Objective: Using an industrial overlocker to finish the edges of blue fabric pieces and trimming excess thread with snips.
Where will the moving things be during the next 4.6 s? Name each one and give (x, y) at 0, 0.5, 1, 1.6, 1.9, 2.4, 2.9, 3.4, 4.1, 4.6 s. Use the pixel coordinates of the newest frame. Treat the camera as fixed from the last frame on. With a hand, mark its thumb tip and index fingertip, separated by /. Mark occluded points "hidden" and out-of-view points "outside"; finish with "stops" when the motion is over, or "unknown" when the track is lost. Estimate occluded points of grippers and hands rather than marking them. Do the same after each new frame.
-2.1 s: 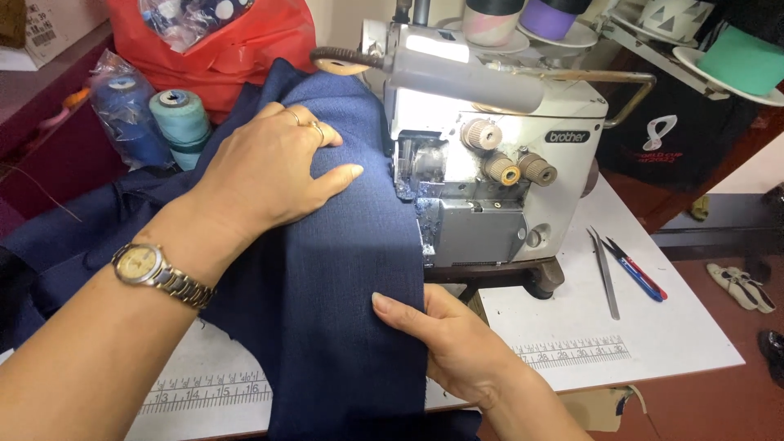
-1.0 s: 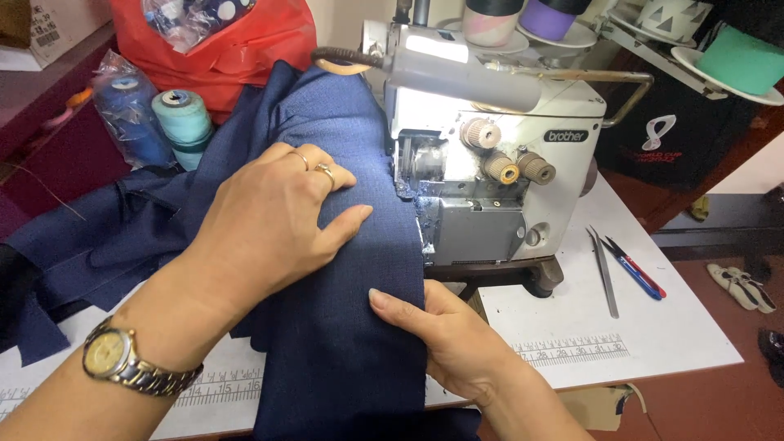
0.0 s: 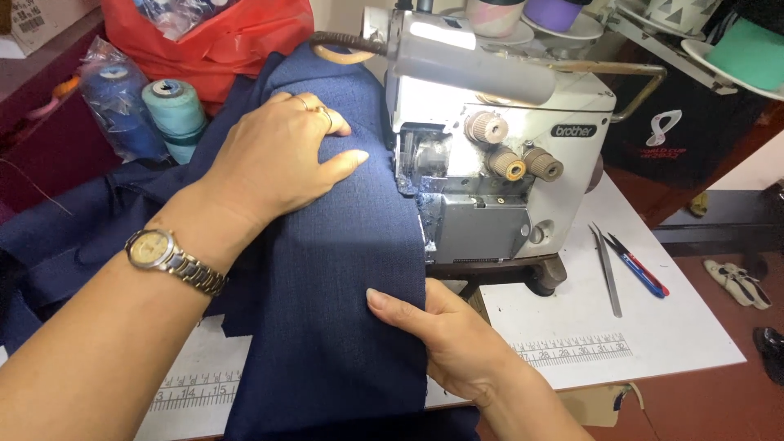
navy blue fabric piece: (318, 239) (346, 269) (364, 215) (329, 261) (317, 254) (306, 240) (340, 258) (341, 212) (318, 244) (308, 231)
left hand: (359, 156)/(343, 131) (375, 185)/(342, 185) (371, 242)/(359, 206) (367, 199)/(356, 171) (365, 186)/(351, 158) (358, 158)/(347, 137) (377, 188)/(340, 184) (378, 223)/(361, 183) (374, 183)/(353, 152) (370, 158)/(350, 131)
right hand: (373, 299)/(351, 291) (373, 301)/(354, 296) (373, 301)/(357, 291) (371, 300)/(351, 295) (371, 301)/(349, 291) (369, 302)/(350, 289) (367, 306)/(347, 299) (366, 307)/(349, 295) (366, 303)/(344, 293) (364, 296)/(333, 295)

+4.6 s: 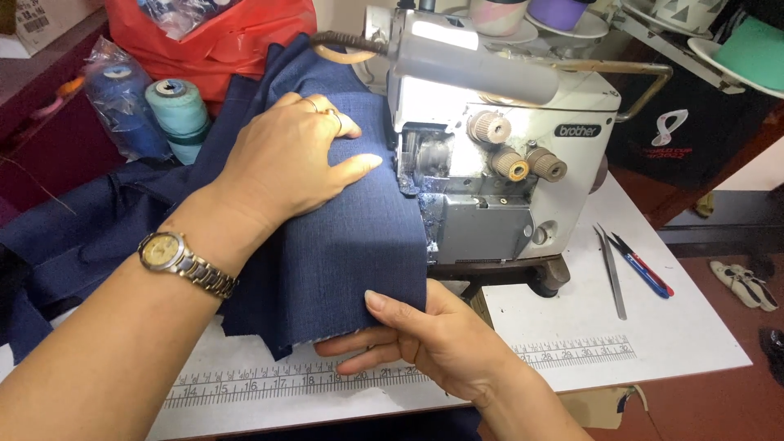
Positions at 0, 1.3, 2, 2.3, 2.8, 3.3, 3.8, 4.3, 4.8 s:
navy blue fabric piece: (312, 233) (275, 154) (263, 137) (245, 141) (228, 154) (227, 152) (226, 150) (217, 162) (268, 151)
left hand: (374, 160)/(354, 133) (391, 226)/(390, 200) (398, 222)/(384, 183) (393, 203)/(381, 171) (385, 171)/(375, 150) (380, 156)/(369, 132) (378, 154)/(367, 131) (371, 172)/(345, 158) (363, 233)/(348, 238)
right hand: (368, 299)/(337, 297) (368, 279)/(325, 302) (370, 280)/(329, 293) (367, 281)/(332, 290) (362, 279)/(328, 289) (360, 279)/(326, 289) (359, 281)/(325, 291) (356, 284)/(324, 275) (376, 291)/(358, 299)

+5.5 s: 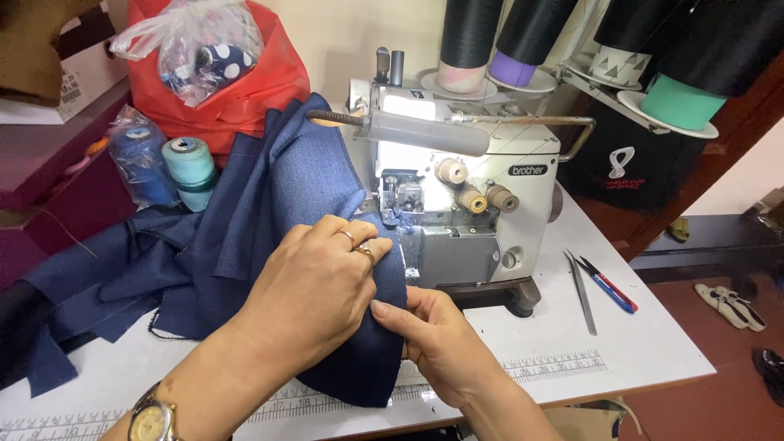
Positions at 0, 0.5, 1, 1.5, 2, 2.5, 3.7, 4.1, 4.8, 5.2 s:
navy blue fabric piece: (276, 208) (311, 235) (321, 273) (268, 238) (261, 226) (261, 214) (277, 217) (271, 212) (255, 197) (257, 187)
left hand: (372, 276)/(386, 247) (322, 179)/(309, 153) (279, 264)/(306, 225) (344, 287)/(370, 255) (364, 264)/(366, 235) (367, 242)/(364, 210) (382, 269)/(383, 249) (383, 263)/(380, 230) (376, 231)/(372, 206) (371, 214)/(368, 196)
right hand: (375, 308)/(362, 313) (365, 319)/(350, 315) (364, 327)/(349, 332) (370, 315)/(356, 326) (373, 305)/(355, 315) (367, 304)/(350, 319) (362, 306)/(336, 324) (359, 303)/(331, 322) stops

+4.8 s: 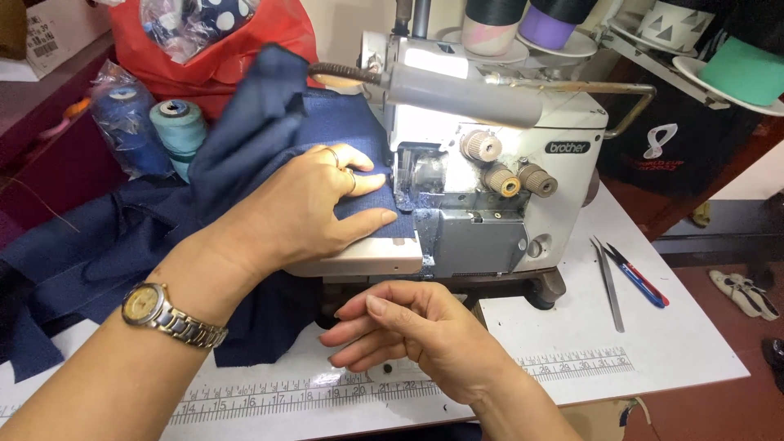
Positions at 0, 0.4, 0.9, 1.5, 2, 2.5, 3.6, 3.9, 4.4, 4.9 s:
navy blue fabric piece: (245, 172) (249, 159) (244, 156) (238, 159) (227, 169) (317, 267) (244, 235) (244, 235) (237, 235) (240, 227)
left hand: (388, 216)/(384, 185) (383, 195)/(379, 173) (375, 174)/(373, 152) (375, 171)/(372, 149) (369, 172)/(364, 147) (343, 205)/(301, 205) (366, 267)/(408, 246) (367, 272)/(405, 244) (371, 266)/(400, 239) (379, 273)/(379, 240)
right hand: (367, 302)/(341, 319) (364, 299)/(336, 316) (350, 300)/(323, 290) (330, 305)/(308, 278) (255, 317)/(252, 247) (324, 317)/(334, 338) (421, 333)/(390, 326) (400, 361)/(385, 355) (403, 346)/(392, 363) (413, 373)/(382, 366)

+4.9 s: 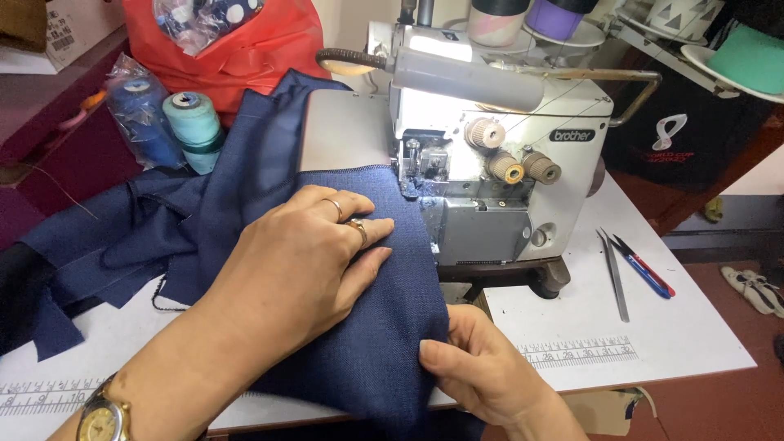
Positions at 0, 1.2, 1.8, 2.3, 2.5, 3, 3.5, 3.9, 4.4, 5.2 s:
navy blue fabric piece: (251, 208) (273, 190) (269, 179) (321, 272) (320, 270) (281, 179) (331, 284) (325, 254) (286, 184) (286, 175)
left hand: (384, 255)/(384, 224) (380, 244)/(381, 222) (383, 234)/(380, 199) (385, 209)/(376, 177) (384, 205)/(370, 174) (384, 239)/(381, 208) (383, 214)/(382, 188) (380, 192)/(375, 168) (391, 239)/(384, 205) (391, 237)/(387, 203)
right hand: (416, 350)/(387, 344) (390, 348)/(383, 361) (391, 330)/(375, 342) (388, 331)/(378, 336) (386, 340)/(376, 342) (402, 329)/(406, 348) (399, 305)/(419, 329) (401, 299)/(398, 317) (386, 319)/(374, 325) (391, 314)/(376, 319)

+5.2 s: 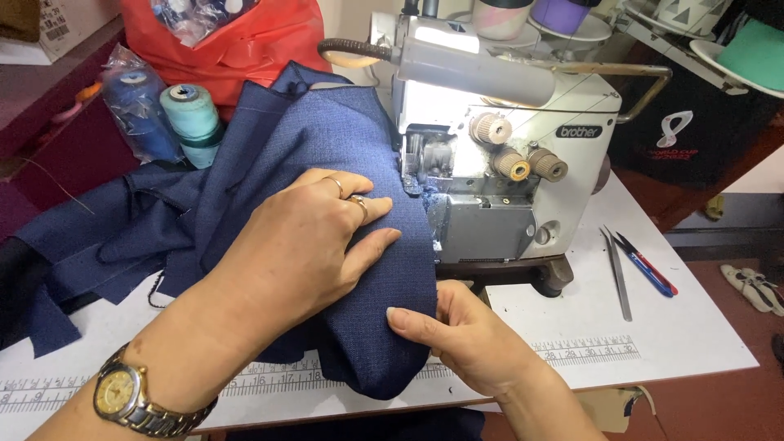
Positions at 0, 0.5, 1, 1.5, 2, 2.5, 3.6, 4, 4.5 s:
navy blue fabric piece: (282, 172) (324, 270) (318, 256) (274, 192) (280, 182) (278, 177) (317, 220) (352, 248) (289, 186)
left hand: (391, 236)/(387, 201) (388, 206)/(384, 177) (382, 186)/(377, 162) (394, 242)/(389, 215) (390, 243)/(389, 207) (389, 234)/(389, 201) (284, 272)/(339, 165) (310, 220)/(353, 198) (376, 248)/(389, 217)
right hand: (391, 316)/(375, 321) (391, 304)/(372, 317) (391, 308)/(382, 326) (406, 317)/(400, 338) (397, 329)/(395, 348) (393, 321)/(392, 341) (369, 331)/(387, 338) (390, 335)/(383, 351) (385, 329)/(400, 349)

